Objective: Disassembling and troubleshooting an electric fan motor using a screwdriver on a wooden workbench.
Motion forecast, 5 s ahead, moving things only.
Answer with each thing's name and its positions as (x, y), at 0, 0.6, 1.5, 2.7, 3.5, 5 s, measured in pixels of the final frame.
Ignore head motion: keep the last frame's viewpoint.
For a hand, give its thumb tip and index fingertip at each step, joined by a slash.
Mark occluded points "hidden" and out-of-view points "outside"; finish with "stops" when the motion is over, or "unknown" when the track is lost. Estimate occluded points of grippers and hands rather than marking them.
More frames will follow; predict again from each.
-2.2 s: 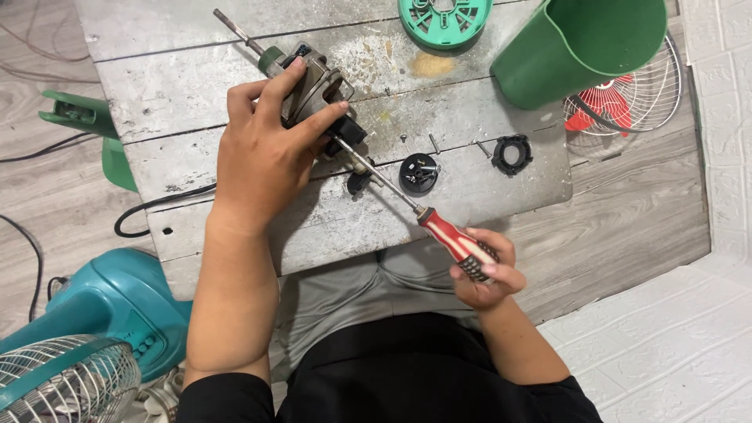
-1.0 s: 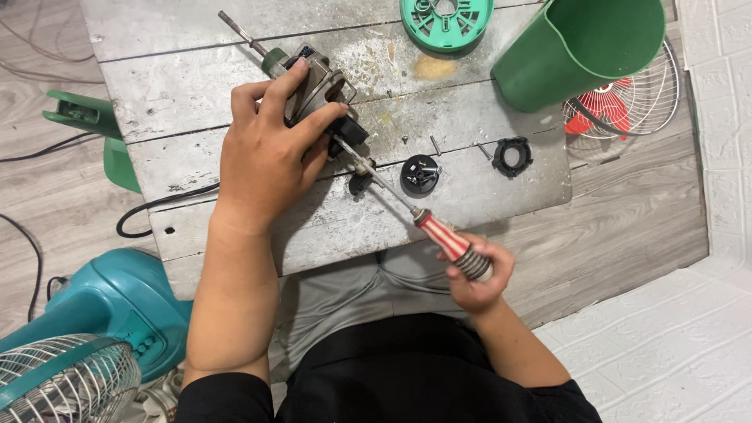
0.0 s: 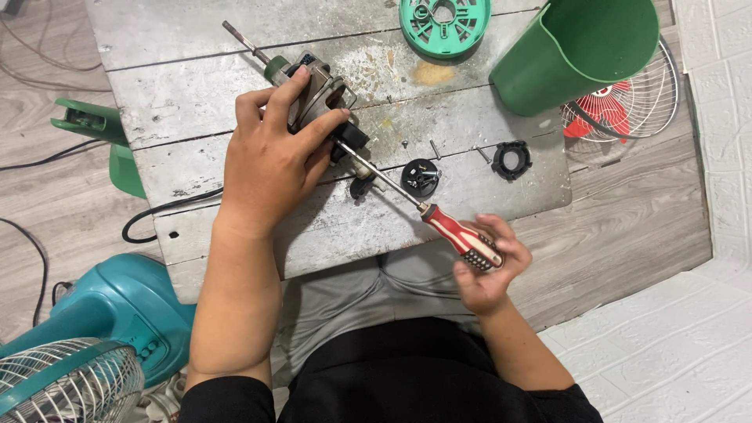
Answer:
right hand: (460, 259)/(501, 244) (465, 262)/(491, 249) (478, 258)/(478, 231) (461, 260)/(500, 247) (467, 257)/(500, 246) (462, 256)/(506, 263)

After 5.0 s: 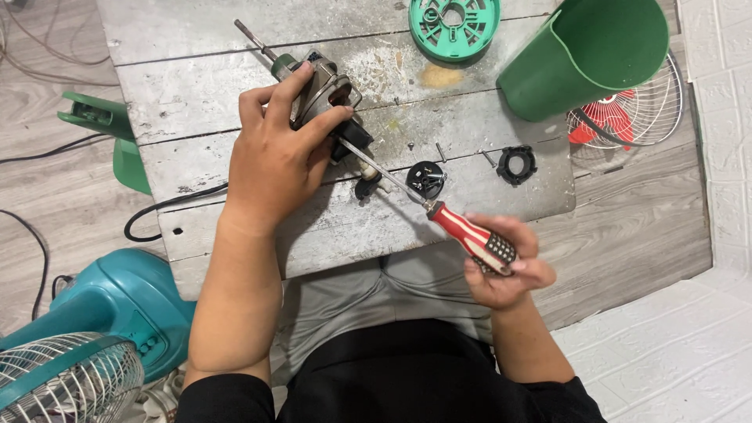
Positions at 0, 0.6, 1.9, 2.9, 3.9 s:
right hand: (466, 258)/(511, 267) (482, 275)/(507, 243) (469, 253)/(501, 239) (474, 252)/(492, 227) (469, 254)/(465, 228)

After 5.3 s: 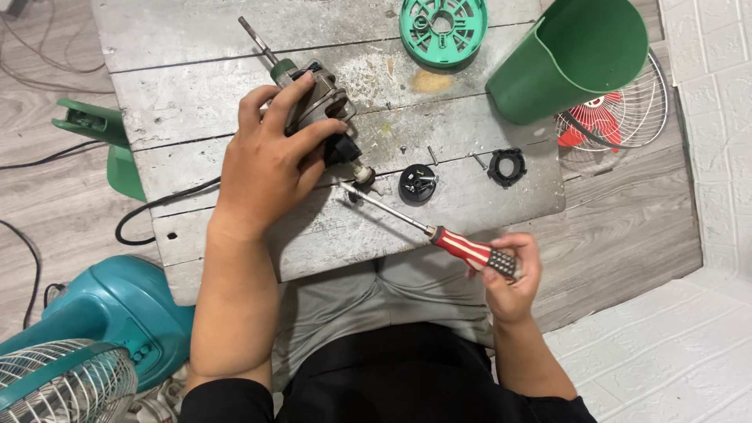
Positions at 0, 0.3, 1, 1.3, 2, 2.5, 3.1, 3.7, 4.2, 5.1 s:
red flag-pattern screwdriver: (439, 236) (459, 239) (453, 235) (449, 233) (448, 232) (448, 231) (446, 233) (502, 173) (483, 157) (491, 198)
metal fan motor with green bracket: (310, 106) (304, 103) (305, 106) (290, 105) (245, 81) (271, 95) (299, 110) (306, 96) (307, 99) (320, 110)
small metal screw: (388, 105) (388, 105) (388, 105) (388, 105) (388, 105) (388, 105) (388, 105) (388, 105) (388, 105) (361, 162)
left hand: (319, 153)/(338, 125) (307, 152)/(326, 126) (328, 170)/(315, 125) (305, 163)/(292, 100) (249, 134)/(221, 67) (282, 151)/(262, 87) (318, 165)/(309, 118) (339, 146)/(323, 102) (336, 152)/(326, 107) (385, 160)/(375, 153)
right hand: (482, 267)/(497, 242) (520, 277)/(532, 248) (520, 237)/(515, 219) (515, 232)/(509, 216) (514, 230)/(508, 214) (514, 227)/(508, 211) (513, 232)/(507, 214) (575, 202)/(576, 182) (550, 194)/(550, 173) (580, 223)/(563, 194)

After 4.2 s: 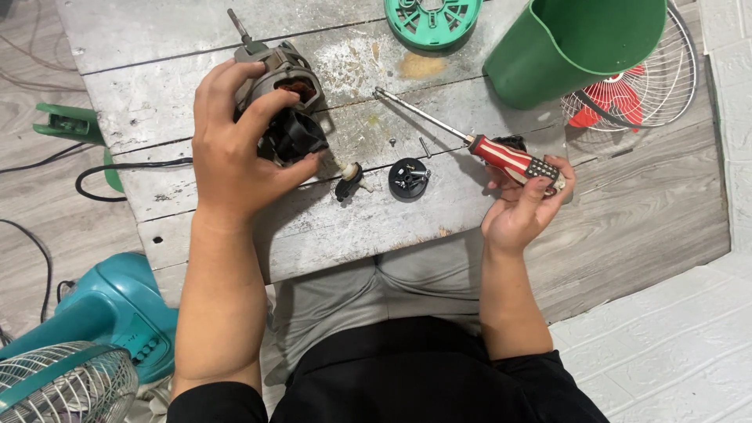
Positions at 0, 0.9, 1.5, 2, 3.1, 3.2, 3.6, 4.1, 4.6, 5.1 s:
red flag-pattern screwdriver: (477, 145) (485, 189) (488, 203) (497, 228) (494, 241) (494, 244) (476, 227) (461, 234) stops
metal fan motor with green bracket: (280, 92) (289, 104) stops
small metal screw: (376, 95) (347, 154) (354, 161) (355, 187) (343, 196) (343, 196) (358, 200) (364, 191) (363, 184) (365, 183)
left hand: (312, 148)/(293, 101) (359, 155)/(345, 150) (355, 157)/(354, 152) (357, 198)/(356, 188) (347, 207)/(341, 196) (347, 207)/(343, 198) (368, 209)/(369, 202) (380, 203)/(391, 192) (338, 162)/(326, 145) (309, 152)/(285, 64)
right hand: (549, 184)/(552, 159) (581, 215)/(564, 183) (579, 234)/(589, 204) (589, 269)/(599, 242) (582, 284)/(599, 259) (575, 290)/(594, 268) (544, 241)/(535, 220) (517, 253)/(510, 236) stops

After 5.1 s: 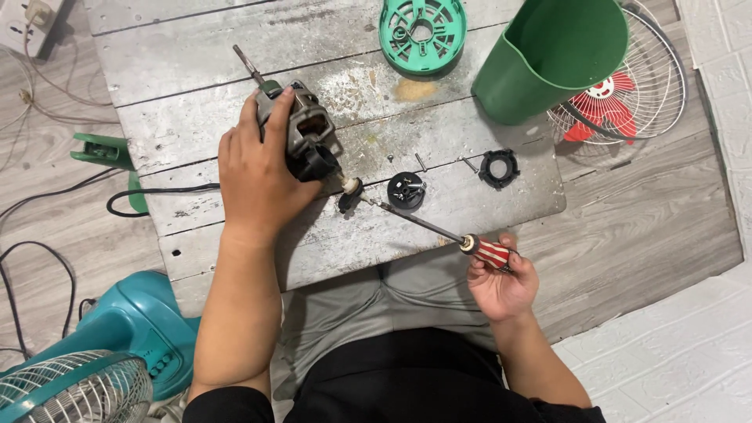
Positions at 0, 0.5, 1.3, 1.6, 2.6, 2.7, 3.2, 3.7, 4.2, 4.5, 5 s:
red flag-pattern screwdriver: (462, 241) (467, 230) (413, 224) (415, 223) (412, 240) (411, 241) (441, 234) (472, 231) (469, 241) (470, 245) (474, 257)
metal fan motor with green bracket: (294, 125) (252, 120) (245, 113) (245, 114) (244, 128) (242, 128) (245, 116) (261, 115) (266, 123) stops
small metal screw: (365, 199) (369, 171) (295, 134) (298, 131) (296, 148) (297, 149) (331, 154) (368, 157) (345, 180) (347, 192) (343, 205)
left hand: (311, 169)/(288, 91) (290, 166)/(213, 83) (285, 160)/(195, 93) (287, 164)/(194, 96) (305, 167)/(186, 139) (304, 167)/(188, 145) (312, 159)/(195, 118) (298, 147)/(241, 83) (337, 165)/(304, 108) (355, 210)/(357, 175) (342, 207)/(339, 197)
right hand: (512, 260)/(508, 243) (515, 264)/(522, 243) (452, 280)/(479, 273) (456, 280)/(483, 274) (456, 307)/(479, 296) (457, 308)/(479, 299) (500, 297)/(517, 284) (527, 281)/(545, 272) (535, 283)/(549, 269) (532, 287)/(554, 274) (546, 296)/(564, 281)

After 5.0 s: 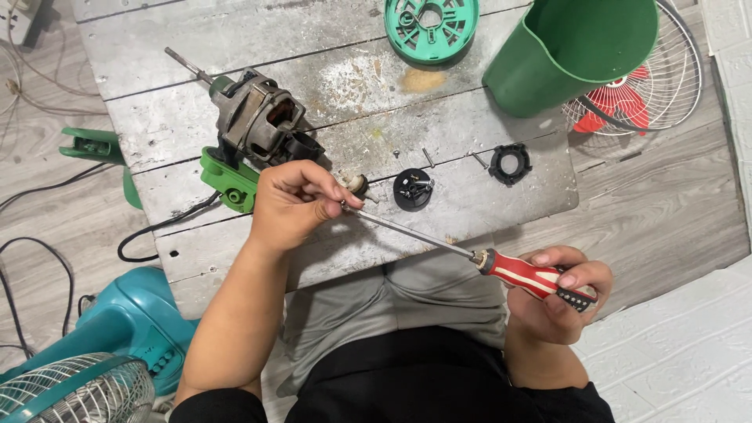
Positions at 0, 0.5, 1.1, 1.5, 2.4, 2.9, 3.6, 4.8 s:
red flag-pattern screwdriver: (477, 257) (473, 259) (468, 262) (449, 277) (476, 264) (474, 248) (440, 259) (393, 268)
metal fan motor with green bracket: (259, 119) (259, 119) (259, 119) (259, 119) (259, 119) (256, 114) (200, 124) (189, 145)
small metal screw: (342, 204) (332, 204) (334, 201) (330, 192) (341, 183) (342, 175) (298, 165) (260, 158)
left hand: (341, 208)/(338, 196) (324, 213)/(315, 202) (331, 210)/(320, 198) (319, 198)/(319, 188) (336, 175)/(314, 156) (298, 157)/(234, 84) (271, 152)/(140, 102) (278, 160)/(126, 138)
right hand: (552, 299)/(571, 284) (550, 303)/(563, 292) (536, 312)/(556, 301) (485, 333)/(504, 341) (529, 318)/(556, 309) (535, 302)/(552, 287) (486, 323)/(519, 317) (426, 333)/(445, 339)

